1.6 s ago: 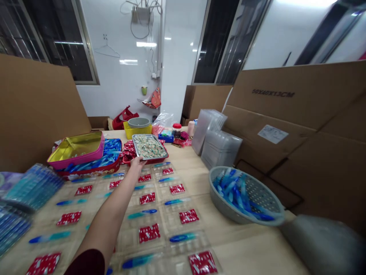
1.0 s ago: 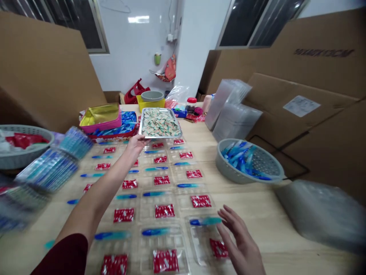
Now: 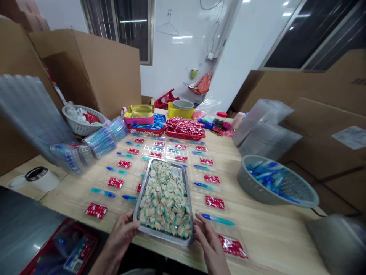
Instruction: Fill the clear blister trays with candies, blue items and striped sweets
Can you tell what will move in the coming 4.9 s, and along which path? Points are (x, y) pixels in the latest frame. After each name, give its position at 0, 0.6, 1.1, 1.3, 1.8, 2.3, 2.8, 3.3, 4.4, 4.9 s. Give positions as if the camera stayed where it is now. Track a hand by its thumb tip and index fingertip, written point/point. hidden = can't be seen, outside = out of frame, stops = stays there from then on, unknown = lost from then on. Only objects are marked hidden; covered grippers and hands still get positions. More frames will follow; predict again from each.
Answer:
small stack of striped sweets: hidden hidden hidden hidden (176, 201) (167, 197) (166, 199) (166, 196) stops
left hand: (143, 221)/(146, 211) (141, 219)/(138, 217) (163, 209)/(165, 207) (163, 210)/(166, 205) (165, 207)/(170, 193) (168, 202)/(171, 198) (163, 192)/(162, 193) (163, 200)/(170, 196) stops
right hand: (196, 226)/(195, 214) (191, 224)/(191, 217) (178, 214)/(175, 213) (179, 210)/(176, 213) (179, 202)/(179, 205) (169, 197)/(168, 199) (166, 203)/(166, 196) (172, 202)/(165, 195) (172, 201)/(167, 192) (172, 204)/(167, 192)

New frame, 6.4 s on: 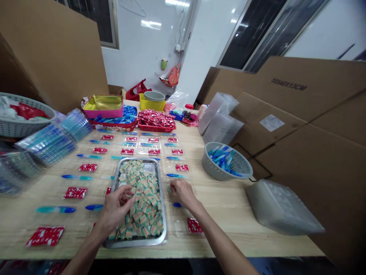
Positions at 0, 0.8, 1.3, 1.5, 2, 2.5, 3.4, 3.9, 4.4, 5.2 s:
left hand: (135, 196)/(133, 189) (129, 201)/(130, 196) (132, 199)/(134, 199) (130, 200)/(133, 200) (128, 200)/(131, 200) (127, 203)/(131, 207) (134, 202)/(137, 200) (137, 205)/(142, 199) (136, 203)/(141, 198) (137, 200)/(139, 189)
right hand: (175, 188)/(172, 191) (173, 187)/(172, 190) (145, 201)/(143, 197) (145, 201)/(141, 201) (141, 202)/(139, 195) (144, 199)/(145, 203) (143, 200)/(142, 202) (145, 199)/(143, 202) (145, 202)/(138, 194) (143, 199)/(141, 199)

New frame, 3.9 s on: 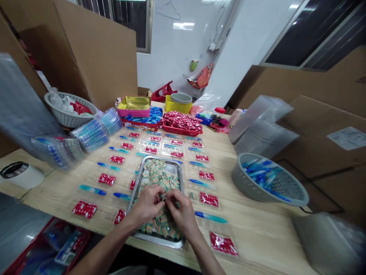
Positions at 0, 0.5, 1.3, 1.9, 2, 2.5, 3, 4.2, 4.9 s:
small stack of striped sweets: (163, 197) (163, 196) (163, 195) (195, 170) (197, 169) (194, 172) stops
left hand: (160, 203)/(166, 199) (159, 201)/(164, 197) (160, 198)/(163, 189) (166, 187)/(163, 179) (163, 186)/(159, 180) (157, 185)/(154, 182) (156, 186)/(153, 184) (153, 189)/(156, 187) (152, 185)/(154, 184)
right hand: (168, 200)/(166, 201) (168, 202)/(161, 192) (166, 198)/(164, 198) (196, 171)/(197, 171) (199, 169)/(200, 168) (199, 172)/(195, 174) (199, 170)/(195, 173) (165, 186)/(164, 182) (168, 190)/(166, 189)

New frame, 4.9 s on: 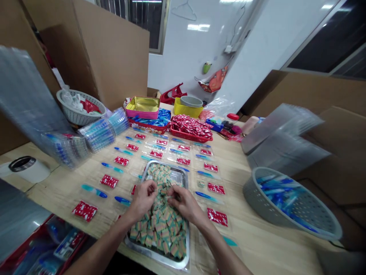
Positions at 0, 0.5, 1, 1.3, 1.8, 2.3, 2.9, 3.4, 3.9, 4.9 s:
small stack of striped sweets: (168, 195) (163, 197) (164, 197) (159, 200) (160, 201) (161, 197) (161, 198) (160, 201) (157, 220) (158, 217)
left hand: (155, 193)/(157, 193) (162, 199)/(162, 193) (161, 204)/(160, 200) (158, 204)/(159, 200) (157, 201)/(156, 197) (159, 201)/(158, 195) (161, 201)/(158, 197) (162, 207)/(160, 200) (150, 225)/(158, 221) (152, 221)/(159, 220)
right hand: (171, 201)/(170, 199) (164, 198)/(167, 196) (167, 196)/(169, 196) (163, 202)/(165, 202) (163, 203)/(166, 204) (164, 198)/(165, 198) (164, 199)/(164, 200) (165, 204)/(163, 204) (163, 224)/(157, 222) (162, 222)/(160, 221)

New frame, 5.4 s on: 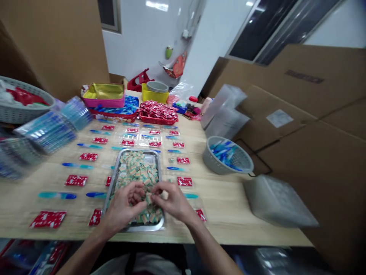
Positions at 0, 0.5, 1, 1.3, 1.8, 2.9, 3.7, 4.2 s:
small stack of striped sweets: (150, 196) (177, 215) (178, 218) (179, 218) (175, 215) stops
left hand: (145, 201)/(144, 189) (172, 234)/(176, 222) (175, 248)/(180, 230) (176, 249)/(181, 233) (173, 241)/(174, 233) (128, 204)/(134, 203) (133, 201)/(138, 200) (129, 200)/(138, 193)
right hand: (153, 194)/(153, 196) (186, 215)/(183, 218) (181, 215)/(179, 220) (183, 211)/(180, 217) (179, 210)/(176, 212) (142, 210)/(138, 217) (139, 198)/(137, 199) (139, 198)/(132, 195)

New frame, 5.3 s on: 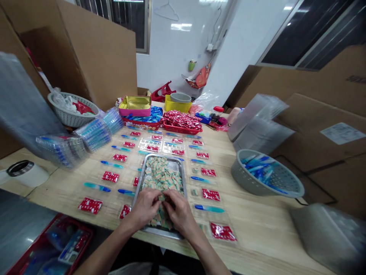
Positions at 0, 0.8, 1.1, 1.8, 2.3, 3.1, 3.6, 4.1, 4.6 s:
small stack of striped sweets: (161, 198) (167, 190) (169, 188) (199, 162) (197, 150) (194, 154) stops
left hand: (157, 200)/(162, 200) (163, 194)/(165, 192) (163, 194)/(167, 190) (167, 187)/(166, 184) (159, 184)/(157, 184) (153, 182)/(154, 184) (157, 193)/(159, 192) (159, 195)/(163, 192) (153, 203)/(161, 203)
right hand: (167, 201)/(161, 196) (170, 196)/(167, 193) (172, 194)/(171, 189) (198, 163)/(200, 164) (193, 147)/(194, 148) (197, 152)/(194, 155) (171, 198)/(165, 190) (173, 200)/(170, 199) (165, 203)/(160, 202)

